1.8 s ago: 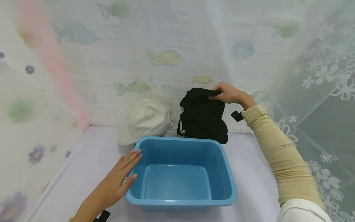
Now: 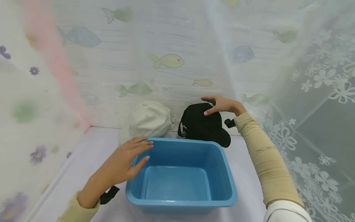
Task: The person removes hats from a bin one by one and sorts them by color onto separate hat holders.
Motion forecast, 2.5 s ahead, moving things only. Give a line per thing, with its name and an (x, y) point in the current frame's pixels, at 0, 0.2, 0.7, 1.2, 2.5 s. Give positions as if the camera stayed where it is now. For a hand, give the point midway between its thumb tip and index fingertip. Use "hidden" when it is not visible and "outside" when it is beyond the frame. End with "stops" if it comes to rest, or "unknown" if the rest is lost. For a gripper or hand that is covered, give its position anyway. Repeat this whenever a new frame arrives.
left hand: (151, 152) (166, 127) (183, 109) (184, 110) (186, 110)
right hand: (202, 106) (210, 92) (233, 115) (229, 134) (221, 128)

